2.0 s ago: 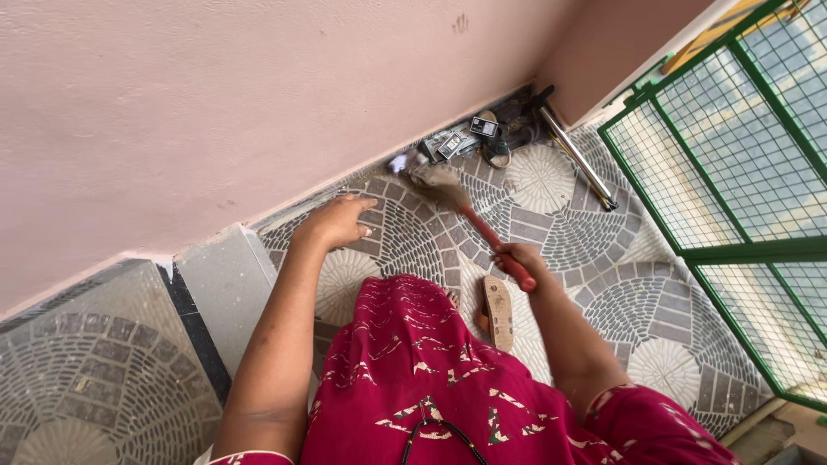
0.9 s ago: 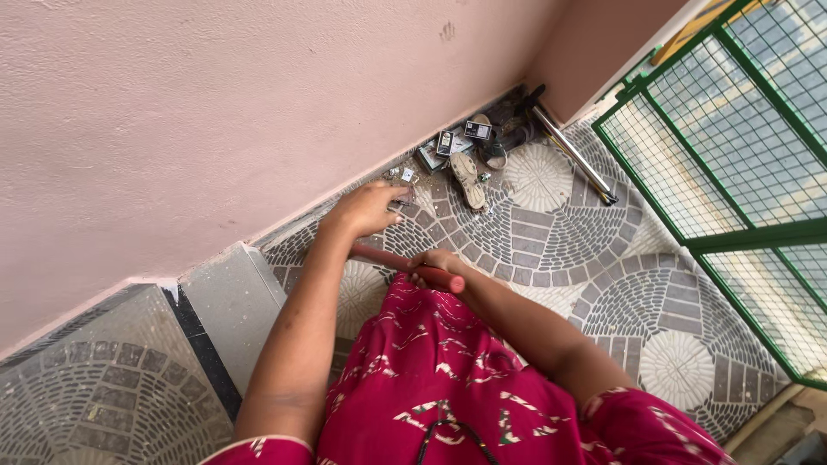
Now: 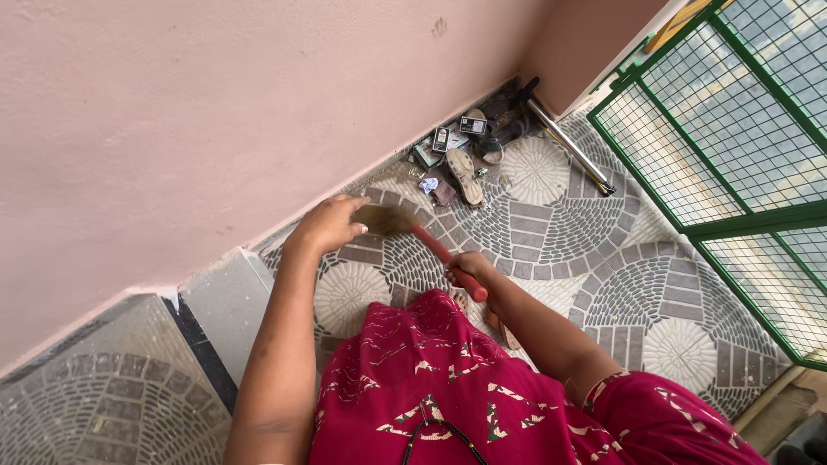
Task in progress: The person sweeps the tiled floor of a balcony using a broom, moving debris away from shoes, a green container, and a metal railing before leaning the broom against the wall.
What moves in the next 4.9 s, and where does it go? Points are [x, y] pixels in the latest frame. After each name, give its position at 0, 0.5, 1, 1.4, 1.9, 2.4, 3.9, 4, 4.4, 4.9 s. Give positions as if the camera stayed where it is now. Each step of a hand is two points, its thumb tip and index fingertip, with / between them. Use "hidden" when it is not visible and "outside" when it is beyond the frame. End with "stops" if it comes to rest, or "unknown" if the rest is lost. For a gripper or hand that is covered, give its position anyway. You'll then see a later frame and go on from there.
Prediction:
grass broom with red handle: [421, 234] [426, 223] [446, 213] [578, 269] [687, 387] outside outside outside outside outside
left hand: [365, 229]/[367, 197] [392, 226]/[402, 188] [484, 276]/[526, 249] [582, 291]/[612, 264] [668, 389]/[718, 397] outside outside outside outside outside
right hand: [444, 265]/[442, 266] [476, 293]/[473, 263] [505, 280]/[500, 258] [588, 287]/[580, 275] [717, 442]/[728, 415] outside outside outside outside outside

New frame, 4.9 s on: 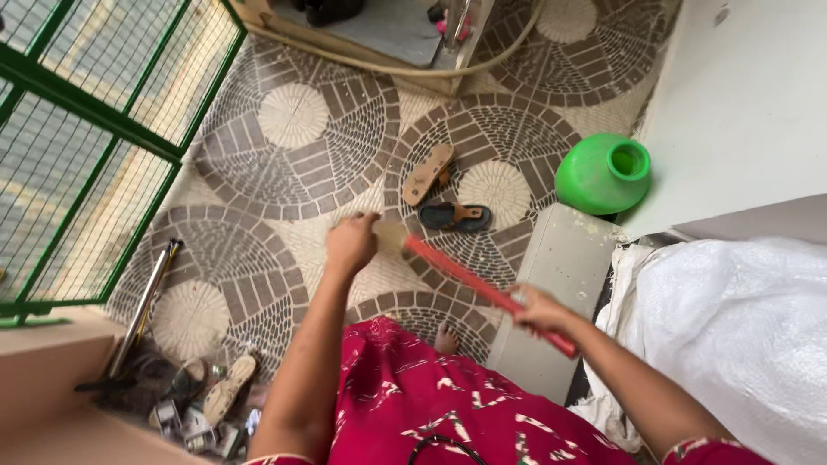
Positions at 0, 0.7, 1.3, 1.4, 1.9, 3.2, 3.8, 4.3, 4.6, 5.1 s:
grass broom with red handle: [439, 261] [369, 278] [538, 177] [555, 197] [359, 331] [516, 220] [411, 268] [511, 255] [388, 324] [441, 207]
left hand: [367, 233]/[377, 215] [320, 275]/[329, 252] [331, 288]/[334, 267] [330, 289]/[334, 269] [341, 269]/[348, 245] [348, 283]/[358, 261] [342, 278]/[349, 255] [345, 300]/[352, 275] [336, 296]/[341, 273] [270, 305]/[268, 281]
right hand: [514, 327]/[503, 296] [422, 304]/[414, 287] [554, 246]/[561, 227] [550, 238]/[555, 238] [442, 335]/[429, 319] [517, 261]/[518, 247] [492, 316]/[479, 288] [525, 288]/[528, 285] [444, 338]/[433, 320] [459, 253]/[460, 235]

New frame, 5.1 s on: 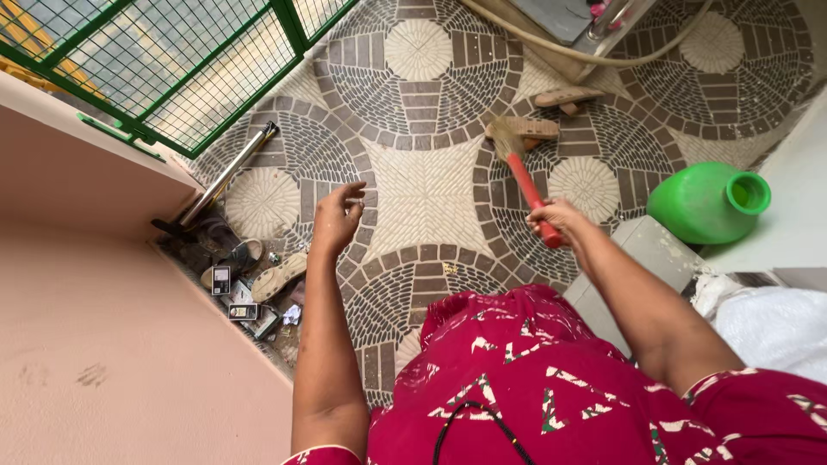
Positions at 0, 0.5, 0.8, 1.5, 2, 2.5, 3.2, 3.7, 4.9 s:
grass broom with red handle: [519, 172] [416, 188] [529, 95] [390, 186] [487, 97] [332, 190] [361, 70] [226, 204] [283, 228]
left hand: [359, 203]/[364, 179] [370, 165]/[377, 145] [373, 134]/[380, 110] [367, 108]/[373, 85] [304, 203]/[298, 184] [307, 217]/[298, 198] [259, 280]/[245, 267] [254, 273]/[236, 262] [272, 297]/[253, 287]
right hand: [525, 218]/[526, 205] [492, 227]/[484, 211] [541, 136]/[542, 127] [477, 200]/[465, 191] [491, 129]/[492, 133] [417, 179]/[399, 169] [371, 100]/[375, 90] [295, 174]/[275, 174] [309, 216]/[313, 213]

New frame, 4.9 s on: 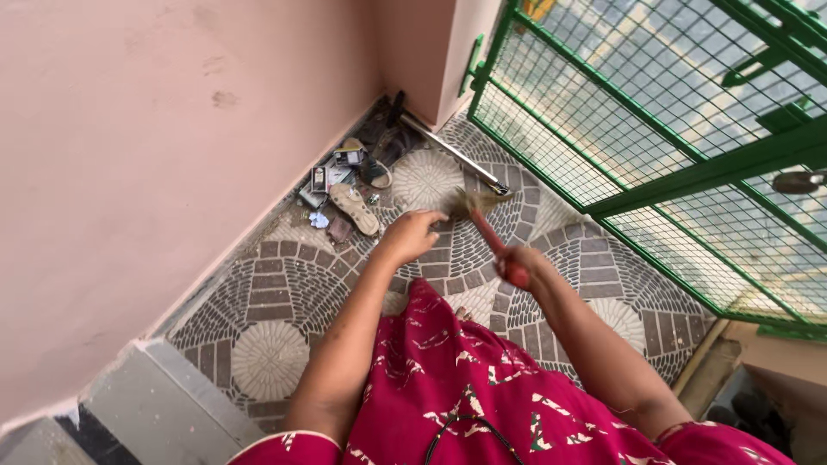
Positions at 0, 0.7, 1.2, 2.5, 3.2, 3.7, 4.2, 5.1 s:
grass broom with red handle: [483, 227] [308, 251] [378, 218] [331, 225] [331, 238] [353, 235] [343, 176] [327, 239]
flat white and teal box: [326, 177] [326, 177] [326, 177] [326, 177] [331, 185] [338, 188] stops
small black and white box: [349, 158] [349, 158] [349, 158] [354, 155] [353, 133] [367, 122] [394, 127] [394, 127]
small black and white box: [319, 180] [319, 180] [319, 180] [319, 180] [369, 160] [390, 151] [411, 142] [411, 142]
left hand: [436, 235]/[447, 215] [358, 248]/[330, 250] [392, 245]/[390, 239] [341, 285]/[326, 257] [335, 305]/[322, 272] [343, 297]/[337, 260] [351, 213]/[346, 202] [326, 302]/[315, 268]
right hand: [497, 255]/[497, 257] [386, 279]/[375, 264] [373, 286]/[388, 262] [413, 194]/[412, 199] [450, 198]/[447, 203] [447, 201]/[443, 205] [438, 212]/[435, 215] [412, 230]/[413, 235]

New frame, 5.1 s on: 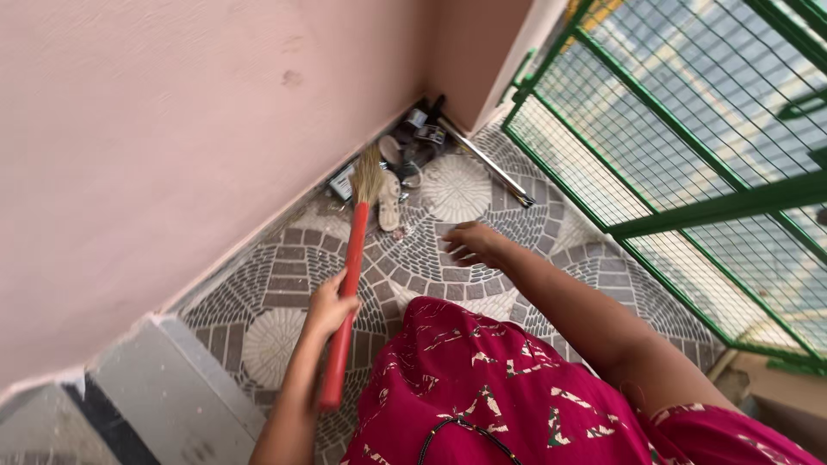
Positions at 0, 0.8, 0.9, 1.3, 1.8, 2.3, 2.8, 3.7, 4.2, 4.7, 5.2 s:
grass broom with red handle: [358, 239] [386, 312] [395, 303] [440, 267] [405, 354] [540, 252] [460, 362] [496, 279] [423, 294] [406, 321] [500, 297]
worn beige sandal: [389, 200] [389, 200] [389, 200] [420, 222] [491, 323] stops
crumpled bluish-white paper: [368, 214] [368, 214] [368, 214] [390, 229] hidden hidden hidden hidden hidden [486, 283] [486, 283]
left hand: [355, 302]/[344, 267] [381, 293]/[379, 279] [391, 310]/[389, 296] [390, 372]/[384, 357] [403, 360]/[396, 341] [381, 388]/[374, 368] [403, 368]/[399, 351] [415, 379]/[407, 361] [432, 401]/[423, 378] [419, 407]/[411, 385] [440, 389]/[435, 370]
right hand: [446, 235]/[445, 240] [403, 327]/[406, 325] [409, 319]/[412, 318] [437, 295]/[438, 296] [418, 360]/[414, 365] [551, 283]/[548, 275] [512, 364]/[496, 354] [522, 336]/[523, 309] [443, 333]/[442, 330] [456, 356]/[452, 335] [567, 361]/[560, 333]

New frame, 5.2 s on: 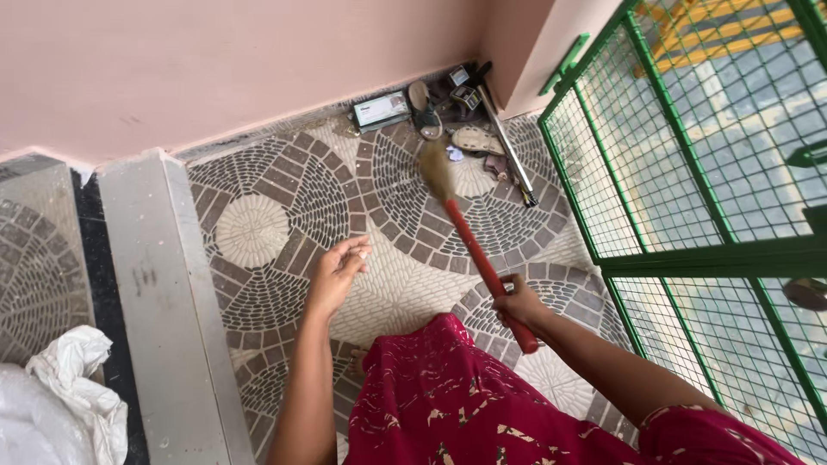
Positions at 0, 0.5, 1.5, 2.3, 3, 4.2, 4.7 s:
grass broom with red handle: [463, 229] [477, 230] [400, 172] [474, 106] [533, 67] [570, 54] [531, 80]
left hand: [363, 253]/[368, 239] [427, 232]/[431, 218] [434, 229]/[456, 198] [476, 124]/[490, 98] [540, 75]/[553, 48] [574, 70]/[585, 44] [553, 92]/[557, 68]
right hand: [496, 306]/[502, 284] [502, 307]/[508, 281] [452, 237]/[448, 214] [728, 24]/[771, 3] [784, 11]/outside [793, 18]/outside [772, 27]/outside

